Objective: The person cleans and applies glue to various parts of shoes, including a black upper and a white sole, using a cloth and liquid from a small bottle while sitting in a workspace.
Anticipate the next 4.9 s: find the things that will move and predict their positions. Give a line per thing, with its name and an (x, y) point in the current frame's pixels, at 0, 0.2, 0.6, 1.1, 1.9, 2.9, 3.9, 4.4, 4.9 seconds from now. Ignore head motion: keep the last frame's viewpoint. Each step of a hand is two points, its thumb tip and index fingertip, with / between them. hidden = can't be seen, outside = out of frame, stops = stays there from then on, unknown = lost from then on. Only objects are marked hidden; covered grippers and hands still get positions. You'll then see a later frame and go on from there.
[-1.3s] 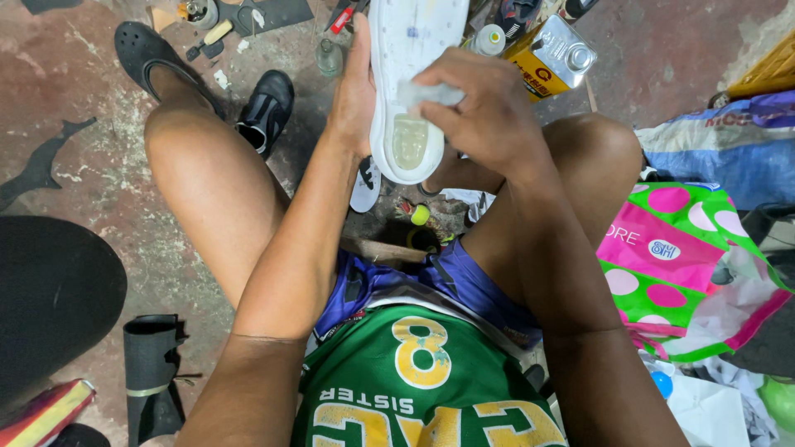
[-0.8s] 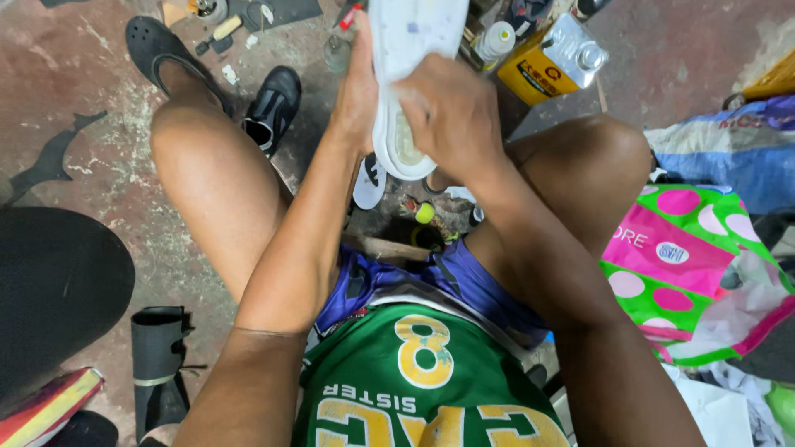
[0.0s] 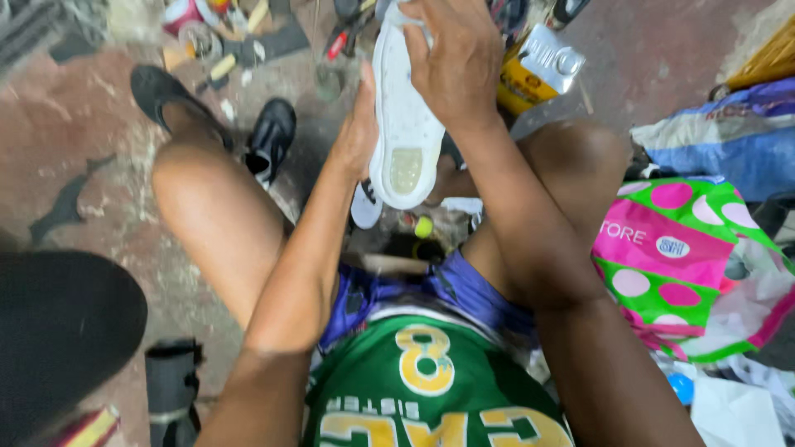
white shoe sole: (407, 97) (399, 74) (395, 82) (390, 82) (379, 79) (374, 73) (388, 94) (382, 69) (382, 70)
small pale cloth: (400, 16) (379, 84) (373, 89) (363, 91) (405, 76) (362, 143) (442, 49) (405, 129) (399, 101)
left hand: (365, 75)/(418, 76) (347, 68)/(392, 81) (345, 71)/(392, 81) (328, 59)/(380, 62) (353, 69)/(370, 47) (328, 50)/(384, 47) (341, 77)/(406, 82) (334, 50)/(365, 31) (341, 51)/(370, 34)
right hand: (409, 36)/(411, 26) (383, 91)/(384, 81) (383, 78)/(384, 67) (363, 107)/(360, 100) (406, 93)/(409, 82) (370, 147)/(364, 135) (428, 52)/(430, 39) (410, 129)/(408, 118) (410, 99)/(410, 95)

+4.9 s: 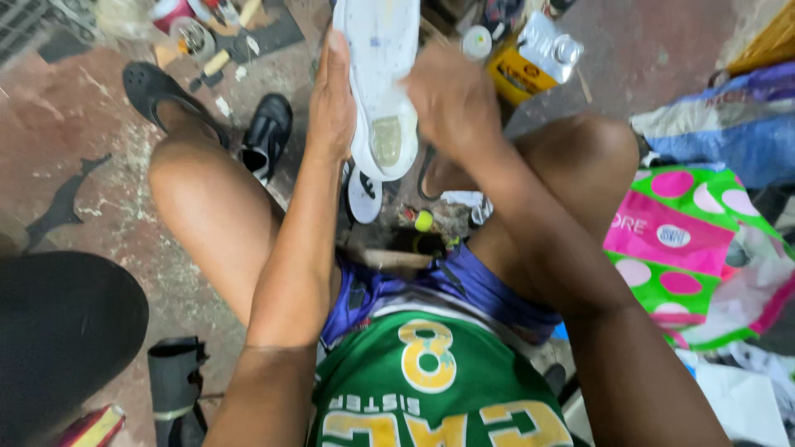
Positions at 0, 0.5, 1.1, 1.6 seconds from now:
white shoe sole: (379, 62) (374, 53) (373, 64) (388, 86)
small pale cloth: (396, 94) (386, 154) (374, 116) (429, 8)
left hand: (336, 43)/(367, 25) (321, 27)/(346, 1) (317, 45)/(363, 28) (344, 64)/(364, 31)
right hand: (407, 92)/(407, 89) (393, 154)/(390, 145) (374, 119)/(370, 107) (406, 18)/(422, 12)

